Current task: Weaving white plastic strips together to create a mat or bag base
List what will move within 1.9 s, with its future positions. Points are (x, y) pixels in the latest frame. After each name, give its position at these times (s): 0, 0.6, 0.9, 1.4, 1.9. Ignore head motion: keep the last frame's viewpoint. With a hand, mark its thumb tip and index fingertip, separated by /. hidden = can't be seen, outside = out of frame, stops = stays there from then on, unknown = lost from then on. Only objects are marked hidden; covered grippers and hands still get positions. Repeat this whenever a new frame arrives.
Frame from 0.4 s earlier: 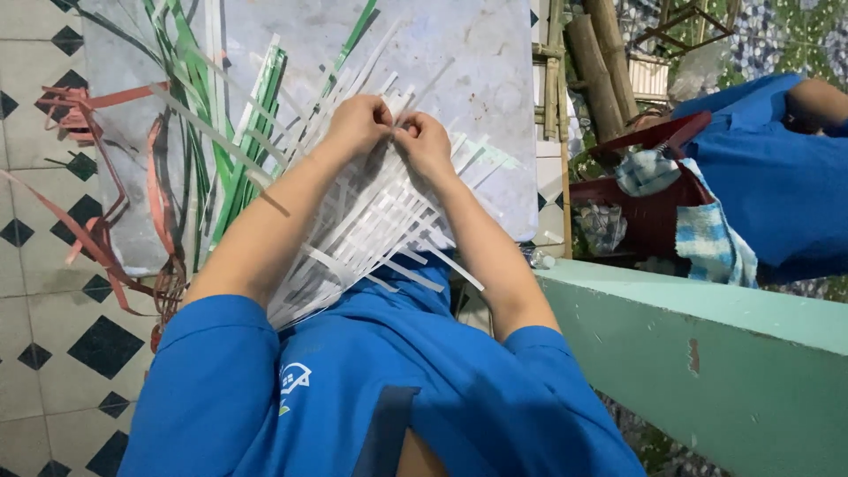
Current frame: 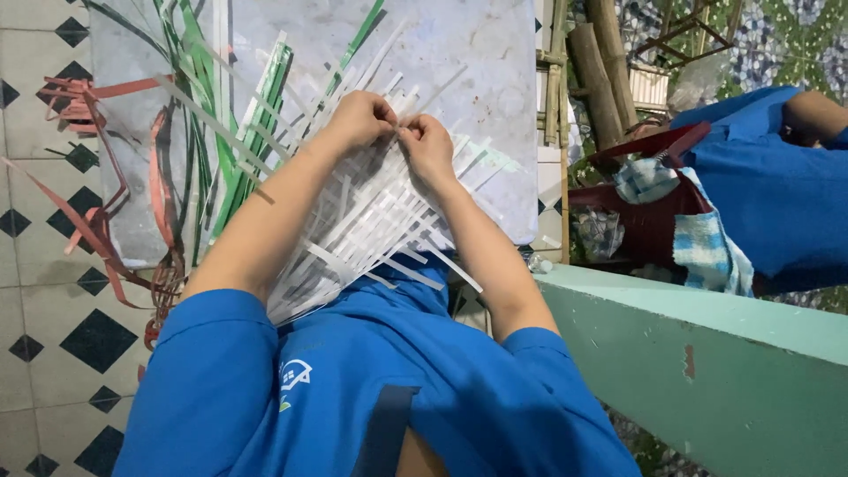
left hand: (391, 133)/(393, 125) (389, 114)/(403, 103) (397, 103)/(402, 96) (409, 98)/(408, 104) (407, 101)/(407, 105)
right hand: (398, 132)/(402, 129) (410, 133)/(409, 136) (401, 128)/(408, 138) (416, 134)/(410, 134) (415, 133)/(414, 138)

